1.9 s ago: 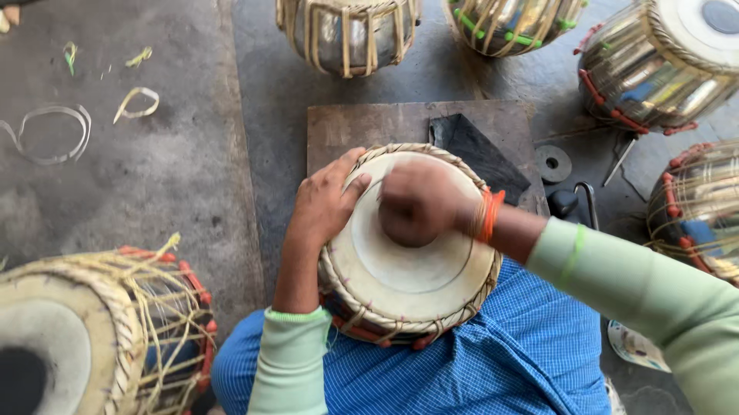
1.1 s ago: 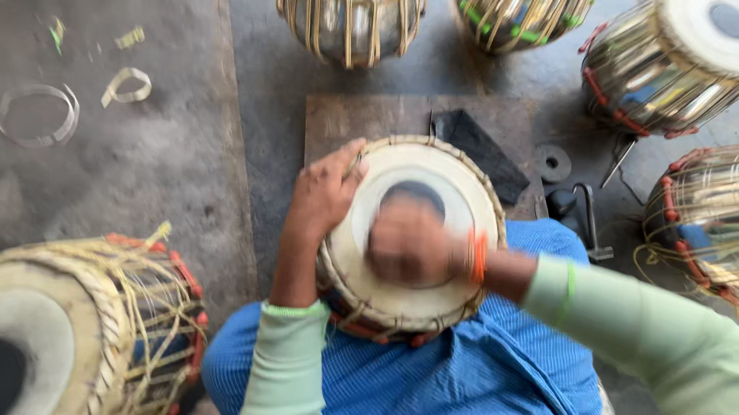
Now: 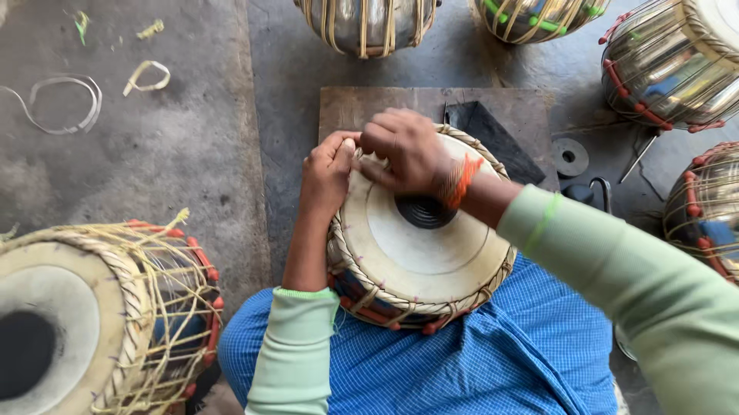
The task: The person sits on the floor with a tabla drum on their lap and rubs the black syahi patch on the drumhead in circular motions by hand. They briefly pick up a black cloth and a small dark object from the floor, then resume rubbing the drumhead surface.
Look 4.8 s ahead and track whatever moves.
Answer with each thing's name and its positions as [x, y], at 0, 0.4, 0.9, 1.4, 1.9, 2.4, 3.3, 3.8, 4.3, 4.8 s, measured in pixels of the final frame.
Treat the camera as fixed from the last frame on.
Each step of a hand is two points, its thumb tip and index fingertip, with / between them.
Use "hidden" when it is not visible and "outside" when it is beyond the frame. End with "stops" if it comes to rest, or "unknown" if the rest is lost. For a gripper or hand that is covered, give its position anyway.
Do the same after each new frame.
left hand: [348, 142]/[357, 140] [346, 140]/[357, 139] [348, 139]/[358, 138] [371, 146]/[364, 138] [374, 150]/[370, 140] [370, 152]/[367, 141] [358, 149]/[365, 138] [363, 148]/[364, 143] stops
right hand: [370, 184]/[369, 166] [371, 197]/[367, 173] [387, 184]/[386, 171] [407, 186]/[416, 175] [403, 220]/[417, 210] [392, 207]/[404, 201] [362, 199]/[357, 188] [361, 193]/[362, 176] [397, 188]/[404, 181] [402, 225]/[421, 214]

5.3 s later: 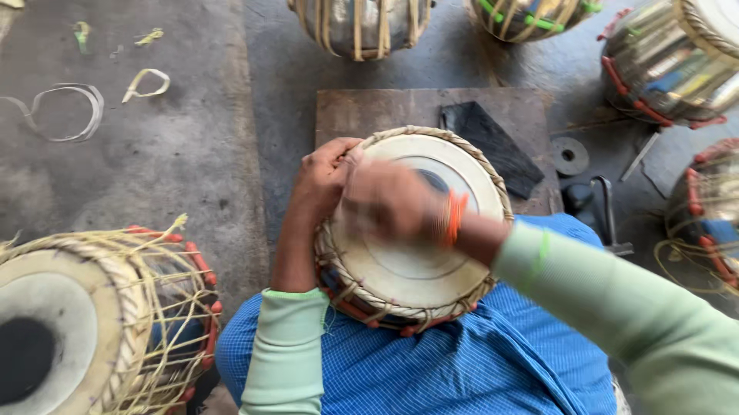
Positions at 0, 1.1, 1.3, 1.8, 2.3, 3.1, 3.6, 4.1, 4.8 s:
tabla drum with cream head, ringed black patch and red-trimmed base: [413, 228] [411, 227] [411, 231] [414, 229] [413, 232] [420, 226] [413, 232] [412, 230] [394, 222]
left hand: [357, 152]/[359, 142] [357, 147]/[358, 142] [357, 150]/[360, 145] [358, 148]/[358, 141] [355, 154]/[359, 147] [364, 147]/[365, 142] [357, 152]/[358, 144] [351, 153]/[350, 146] [401, 160]/[391, 162]
right hand: [359, 219]/[368, 203] [389, 198]/[404, 190] [403, 220]/[421, 210] [398, 213]/[410, 202] [365, 221]/[359, 202] [408, 206]/[418, 205] [395, 210]/[410, 204] [361, 227]/[356, 204] [456, 185]/[469, 153]

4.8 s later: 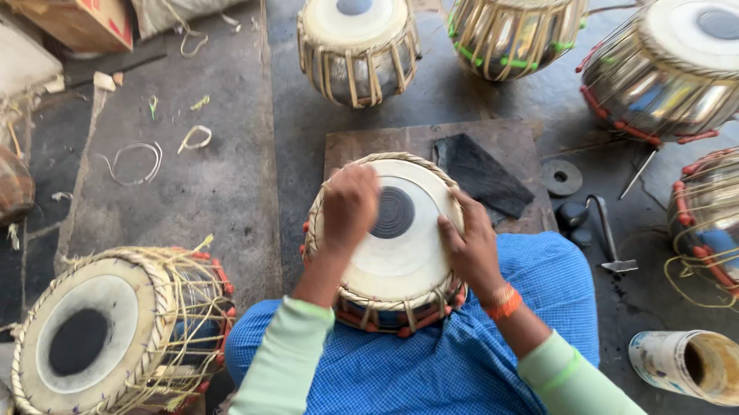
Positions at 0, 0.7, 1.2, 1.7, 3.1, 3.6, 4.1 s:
left hand: [388, 184]/[379, 186] [401, 163]/[400, 164] [397, 147]/[385, 152] [419, 164]/[410, 161] [392, 199]/[396, 194] [377, 184]/[379, 179] [400, 205]/[399, 202]
right hand: [442, 205]/[453, 176] [409, 168]/[401, 153] [414, 164]/[401, 156] [414, 159]/[400, 155] [423, 155]/[410, 151] stops

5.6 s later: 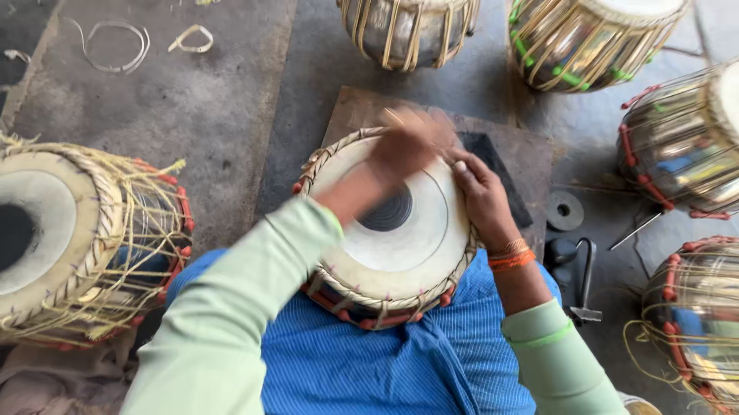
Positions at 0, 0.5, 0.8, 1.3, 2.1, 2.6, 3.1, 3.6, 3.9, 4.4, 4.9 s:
left hand: [439, 155]/[431, 153] [457, 179]/[450, 140] [381, 153]/[371, 118] [377, 169]/[372, 133] [367, 166]/[365, 137] [364, 168]/[361, 138] [361, 164]/[358, 139] [359, 163]/[356, 140] [363, 162]/[359, 138] [361, 162]/[358, 140] [357, 159]/[356, 142]
right hand: [459, 163]/[446, 153] [431, 210]/[439, 174] [407, 197]/[429, 195] [356, 261]/[372, 253] [384, 206]/[401, 200] [376, 216]/[388, 208] [378, 209]/[380, 199] [379, 188]/[391, 181] [388, 189]/[397, 181] [382, 210]/[389, 204] [382, 198]/[388, 195]

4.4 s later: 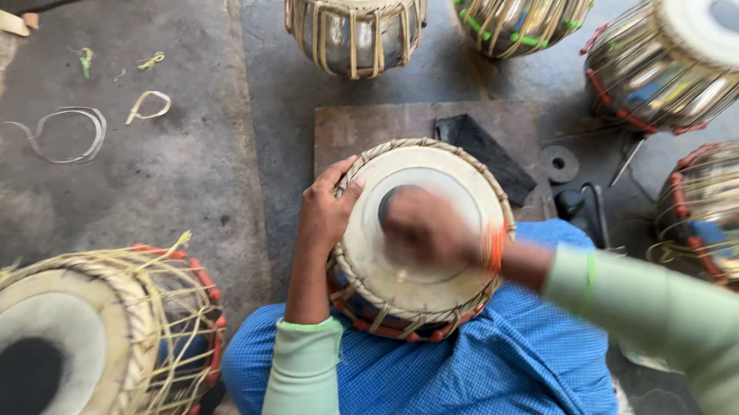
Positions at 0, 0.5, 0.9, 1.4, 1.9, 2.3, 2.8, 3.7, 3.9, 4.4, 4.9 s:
left hand: [363, 176]/[352, 156] [359, 174]/[351, 158] [354, 174]/[348, 160] [348, 169]/[349, 162] [343, 167]/[348, 164] stops
right hand: [400, 217]/[406, 209] [395, 205]/[400, 200] [378, 192]/[386, 187] [362, 191]/[374, 185] [358, 230]/[364, 220] [357, 206]/[358, 192] [363, 200]/[373, 193] [375, 198]/[377, 193] [375, 187]/[382, 184] [383, 204]/[390, 200] [385, 200]/[395, 197]

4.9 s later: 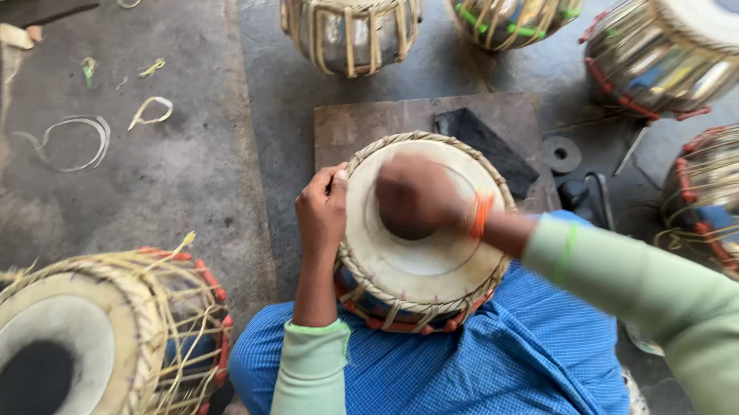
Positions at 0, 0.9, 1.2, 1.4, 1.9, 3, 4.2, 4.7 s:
left hand: [341, 167]/[343, 163] [342, 169]/[344, 164] [343, 167]/[344, 165] [340, 167]/[343, 162] [342, 166]/[344, 164] [360, 162]/[359, 155] [345, 158]/[351, 159] [348, 161]/[353, 160]
right hand: [387, 195]/[397, 193] [404, 214]/[416, 207] [404, 221]/[417, 216] [406, 184]/[419, 184] [405, 215]/[416, 216] [384, 232]/[389, 228] [354, 208]/[358, 198] [367, 231]/[369, 227]

